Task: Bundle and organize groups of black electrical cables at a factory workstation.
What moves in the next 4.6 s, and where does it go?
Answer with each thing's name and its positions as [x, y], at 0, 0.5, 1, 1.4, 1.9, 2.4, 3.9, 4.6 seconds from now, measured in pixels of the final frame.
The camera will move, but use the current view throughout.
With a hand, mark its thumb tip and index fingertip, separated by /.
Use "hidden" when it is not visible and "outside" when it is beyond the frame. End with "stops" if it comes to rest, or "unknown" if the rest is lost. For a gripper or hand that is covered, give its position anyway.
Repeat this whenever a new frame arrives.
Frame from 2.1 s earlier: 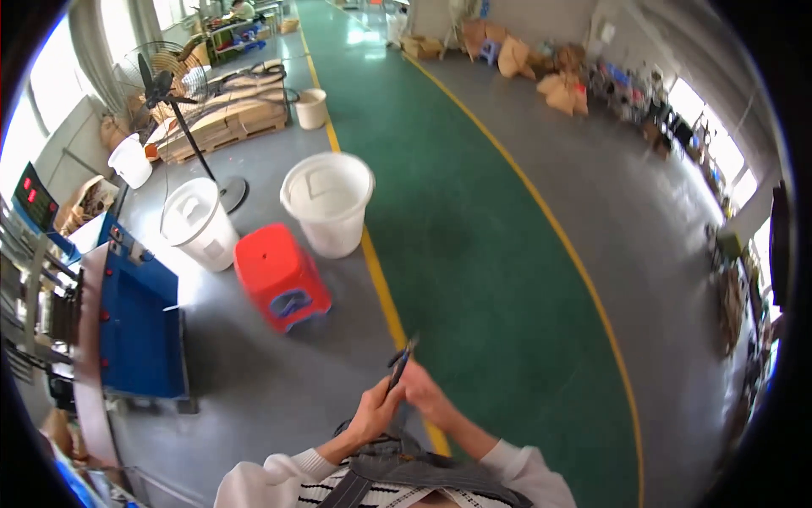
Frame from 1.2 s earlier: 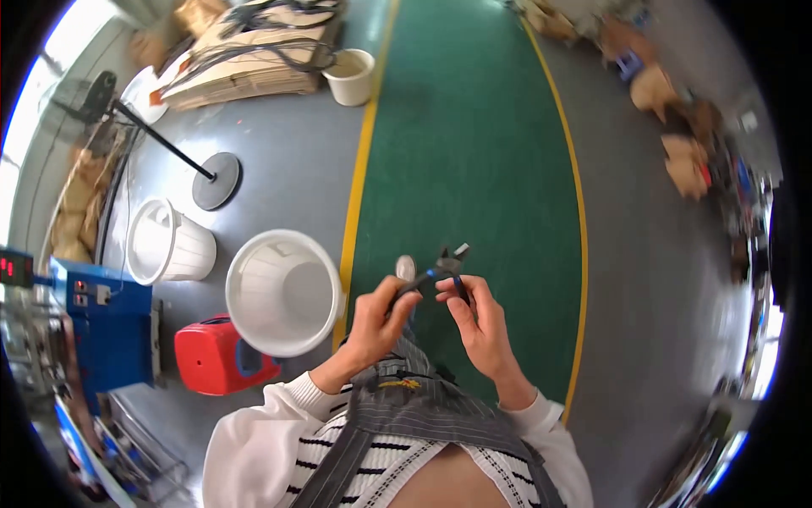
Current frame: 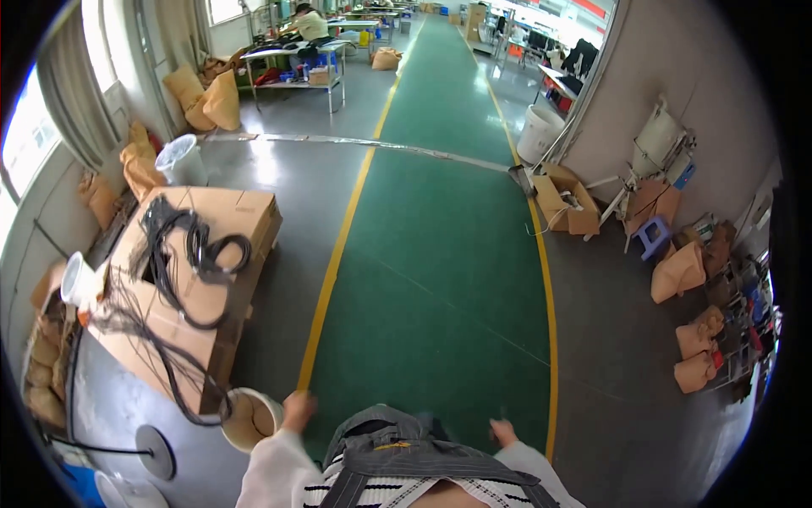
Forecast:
blue-and-black cutting pliers: [500, 420] [484, 263] [441, 142] [419, 92] [441, 92] hidden [420, 16] [413, 13]
left hand: [309, 392]/[310, 397] [339, 231]/[341, 236] [350, 189]/[352, 190] [362, 146]/[366, 150] [339, 89]/[339, 91] [406, 42]/[407, 45] [420, 22]/[419, 22] [412, 16]/[411, 16]
right hand: [489, 423]/[489, 426] [477, 267]/[480, 269] [430, 118]/[433, 121] [413, 89]/[417, 92] [435, 93]/[438, 96] [430, 74]/[428, 74] [419, 16]/[418, 17] [412, 13]/[412, 14]

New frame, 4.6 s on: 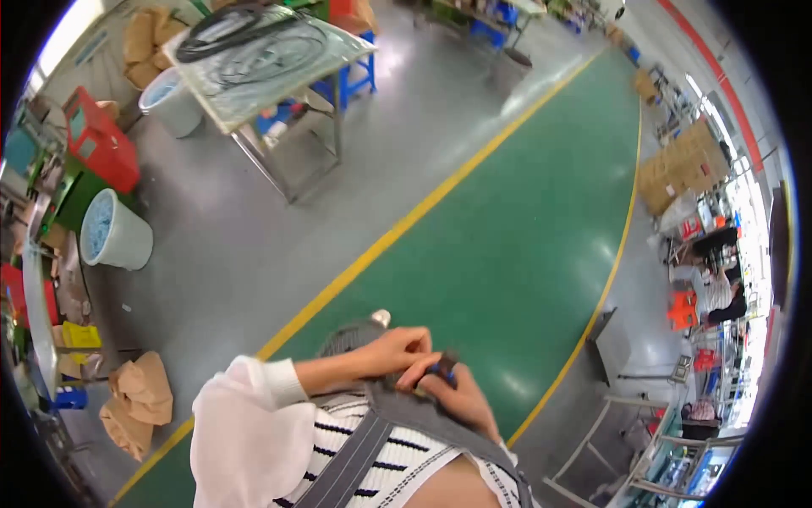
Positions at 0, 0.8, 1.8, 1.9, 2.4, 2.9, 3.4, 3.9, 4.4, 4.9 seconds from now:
blue-and-black cutting pliers: [443, 370] [608, 117] [621, 67] [626, 69] [635, 66] [629, 52] [631, 49] [632, 49] [628, 41] [627, 38]
left hand: [431, 356]/[426, 353] [593, 126]/[593, 130] [614, 72]/[612, 74] [619, 74]/[617, 75] [627, 70]/[626, 70] [623, 55]/[622, 55] [623, 53]/[622, 52] [629, 50]/[627, 50] [625, 43]/[623, 42] [624, 39]/[622, 38]
right hand: [424, 384]/[415, 384] [605, 115]/[600, 120] [620, 66]/[617, 69] [624, 68]/[622, 70] [633, 65]/[631, 65] [627, 51]/[625, 52] [629, 48]/[627, 48] [630, 48]/[629, 48] [627, 40]/[626, 41] [626, 37]/[625, 38]

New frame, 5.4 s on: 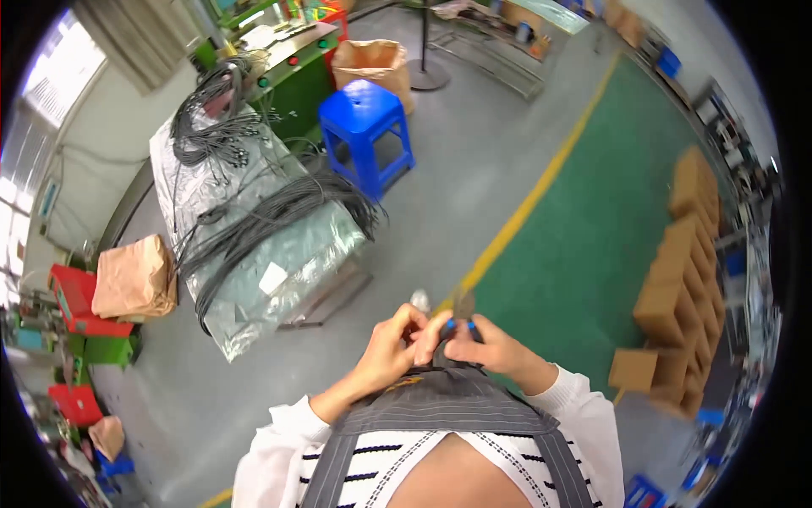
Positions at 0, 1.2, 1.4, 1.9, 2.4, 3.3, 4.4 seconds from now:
blue-and-black cutting pliers: [461, 323] [286, 98] [283, 105] [290, 37] stops
left hand: [436, 330]/[427, 325] [293, 105]/[287, 111] [289, 110]/[284, 114] [222, 47]/[216, 42] outside [256, 89]/[254, 91] [195, 146]/[197, 147]
right hand: [448, 351]/[428, 346] [290, 102]/[287, 104] [289, 105]/[281, 104] [290, 41]/[291, 37] [294, 47]/[281, 44] [240, 57]/[232, 60] [207, 47]/[208, 47]

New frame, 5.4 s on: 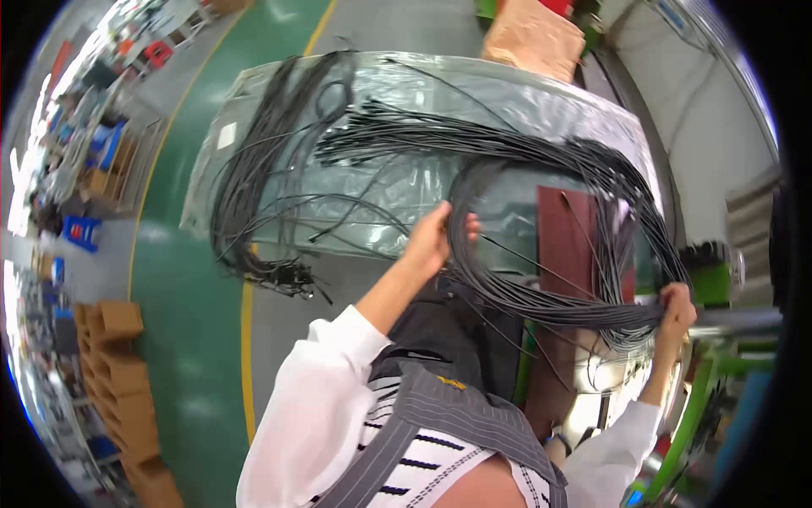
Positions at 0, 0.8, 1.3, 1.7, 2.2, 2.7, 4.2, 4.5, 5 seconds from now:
long taped bundle of black cables: [552, 229] [534, 223] [541, 221] [564, 234] [585, 197] [466, 126] [461, 125] [470, 120] [521, 52]
left hand: [444, 205]/[465, 212] [400, 193]/[414, 194] [505, 313]/[508, 319] [580, 209]/[585, 203] [686, 212]/[671, 213] outside [435, 72]/[420, 70] [322, 123]/[328, 114] [479, 96]/[473, 93]
right hand: [679, 290]/[667, 294] [654, 253]/[646, 258] [667, 266]/[657, 275] [655, 281]/[649, 289] [718, 146]/[719, 144] [612, 230]/[622, 219] [584, 84]/[578, 72] [646, 65]/[650, 49] [679, 85]/[686, 70]

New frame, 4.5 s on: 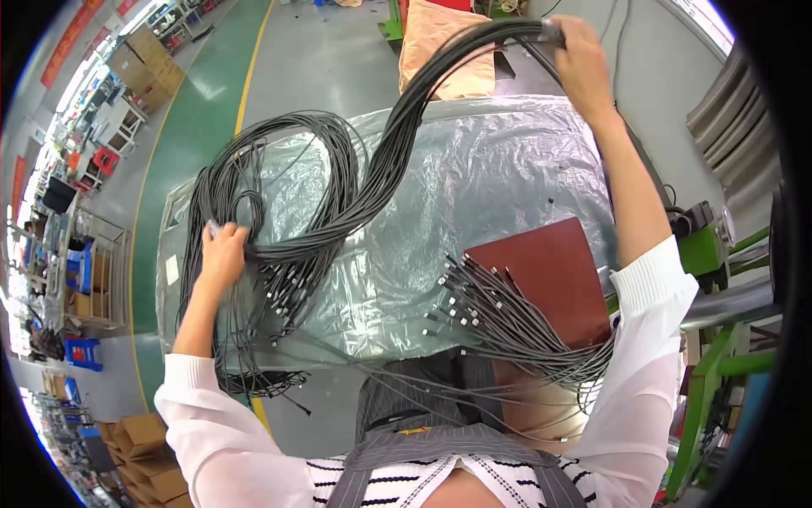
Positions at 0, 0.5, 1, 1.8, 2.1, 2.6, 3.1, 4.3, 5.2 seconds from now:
long taped bundle of black cables: [387, 178] [420, 90] [452, 287] [430, 322] [461, 270] [516, 232] [491, 253] [358, 289] [484, 211]
single black cable: hidden hidden hidden hidden hidden hidden [495, 272] [502, 311] [497, 335]
left hand: [236, 243]/[240, 230] [361, 175]/[357, 171] [281, 336]/[283, 314] [389, 360]/[391, 308] [434, 301]/[438, 259] [489, 260]/[472, 253] [481, 272]/[475, 264] [478, 203]/[461, 179] [317, 348]/[320, 345]
right hand: [559, 42]/[557, 20] [607, 57]/[611, 32] [535, 263]/[548, 226] [512, 312]/[508, 294] [520, 269]/[517, 263] [522, 208]/[509, 221] [544, 224]/[522, 242] [445, 361]/[446, 351] [405, 379]/[390, 335]

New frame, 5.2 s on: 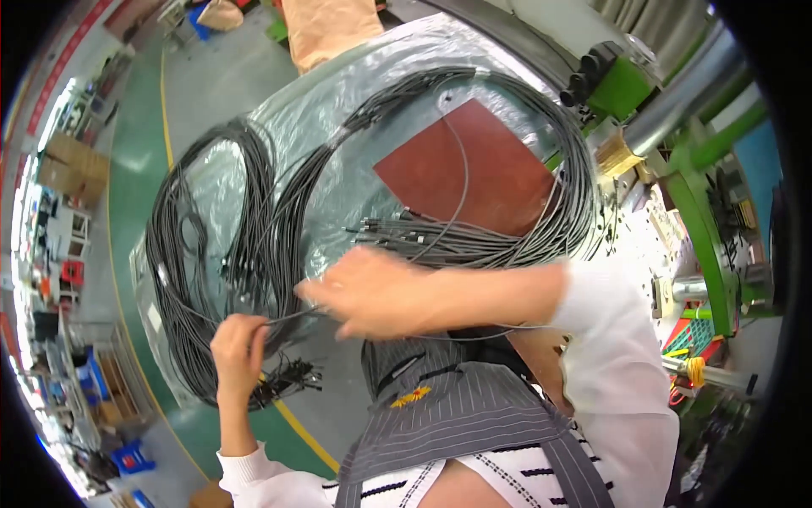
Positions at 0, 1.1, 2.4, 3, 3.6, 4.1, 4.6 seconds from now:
long taped bundle of black cables: [349, 140] [349, 146] [376, 125] [437, 64] [396, 67] [420, 41] [431, 55]
single black cable: [425, 250] [371, 172] hidden hidden hidden hidden hidden
left hand: [261, 328]/[261, 324] [311, 270]/[292, 232] [326, 182]/[308, 166] [394, 77]/[382, 58] [384, 73]/[378, 60] [376, 50]/[363, 40] [393, 65]/[382, 52]
right hand: [349, 328]/[314, 289] [455, 95]/[453, 95] [459, 105]/[460, 98] [422, 68]/[416, 73] [426, 46]/[422, 61] [439, 106]/[432, 102] outside/[457, 6]

